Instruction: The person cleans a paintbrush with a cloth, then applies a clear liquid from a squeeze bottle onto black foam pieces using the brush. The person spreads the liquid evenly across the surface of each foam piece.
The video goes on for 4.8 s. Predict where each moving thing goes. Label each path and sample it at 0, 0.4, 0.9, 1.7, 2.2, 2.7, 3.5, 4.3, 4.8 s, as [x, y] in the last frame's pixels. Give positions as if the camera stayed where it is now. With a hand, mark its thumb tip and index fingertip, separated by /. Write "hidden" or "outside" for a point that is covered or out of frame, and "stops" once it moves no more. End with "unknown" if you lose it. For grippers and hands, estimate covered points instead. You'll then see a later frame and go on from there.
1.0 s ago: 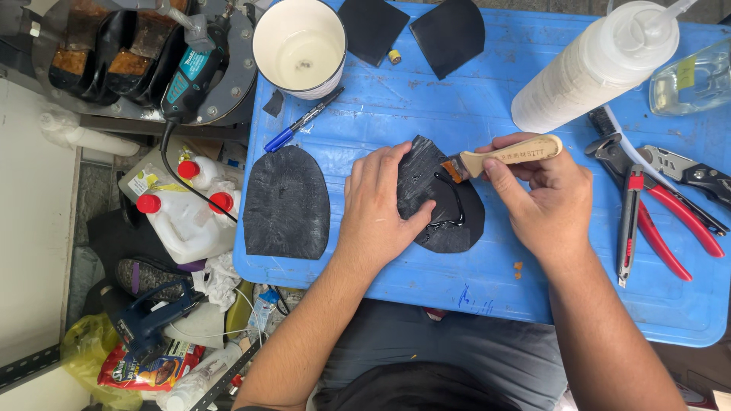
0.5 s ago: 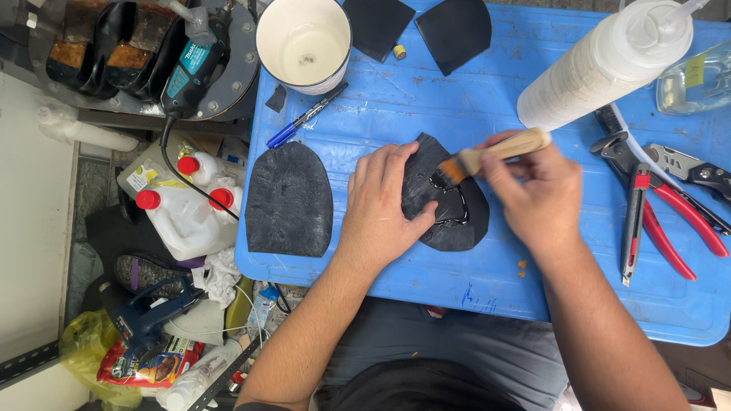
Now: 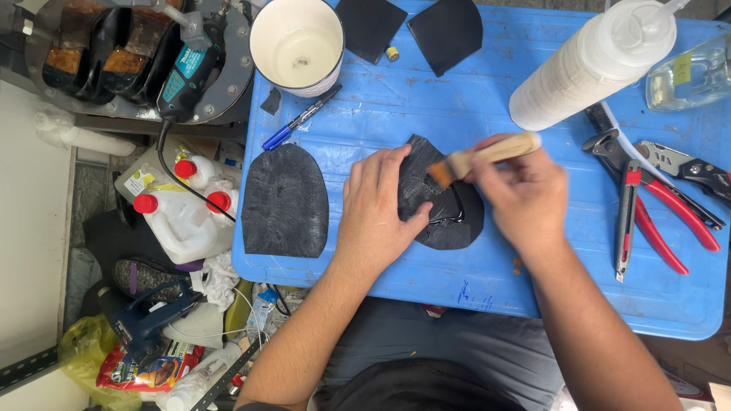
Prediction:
wooden-handled paintbrush: [484, 156] [505, 159] [504, 179] [508, 194] [519, 210] [534, 221] [548, 260] [544, 221] [496, 226]
black sole-shaped foam piece: [439, 196] [442, 202] [448, 206] [448, 222] [447, 229] [448, 232] [447, 228] [449, 220] [445, 219]
left hand: [428, 210]/[406, 146] [432, 217]/[397, 155] [439, 216]/[422, 133] [448, 228]/[414, 153] [446, 235]/[401, 158] [452, 236]/[400, 164] [458, 281]/[404, 196] [440, 278]/[416, 175] [440, 277]/[411, 173]
right hand: [486, 154]/[489, 142] [492, 161]/[499, 149] [496, 179]/[503, 164] [513, 189]/[521, 180] [521, 203]/[535, 193] [515, 227]/[526, 214] [533, 266]/[523, 251] [540, 240]/[529, 224] [510, 252]/[492, 230]

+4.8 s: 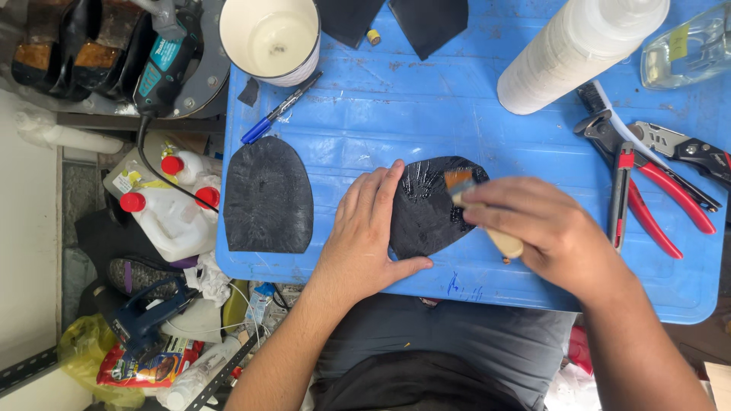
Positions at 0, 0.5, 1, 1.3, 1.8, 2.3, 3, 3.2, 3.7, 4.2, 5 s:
wooden-handled paintbrush: [484, 213] [525, 246] [562, 234] [492, 196] [487, 189] [603, 206] [531, 120] [541, 144] [534, 178] [562, 179] [547, 143]
black sole-shaped foam piece: [433, 208] [436, 206] [437, 206] [435, 208] [435, 207] [432, 205] [419, 186] [420, 186] [417, 185] [419, 185] [429, 191]
white squeeze bottle: [579, 50] [579, 50] [579, 50] [579, 50] [579, 50] [579, 50] [579, 34] [546, 79] [509, 131] [547, 122] [559, 57]
left hand: [430, 267]/[395, 161] [428, 267]/[395, 165] [430, 270]/[393, 161] [431, 272]/[395, 162] [431, 269]/[394, 161] [431, 266]/[388, 166] [428, 242]/[378, 146] [419, 236]/[375, 147] [424, 235]/[362, 148] [425, 235]/[367, 149] [409, 242]/[384, 144]
right hand: [500, 240]/[481, 218] [521, 256]/[502, 233] [555, 243]/[541, 229] [495, 221]/[482, 200] [492, 211]/[475, 190] [600, 202]/[590, 203] [606, 57]/[525, 47] [606, 58]/[548, 59] [487, 165]/[571, 100] [514, 156]/[614, 112] [610, 61]/[533, 55]

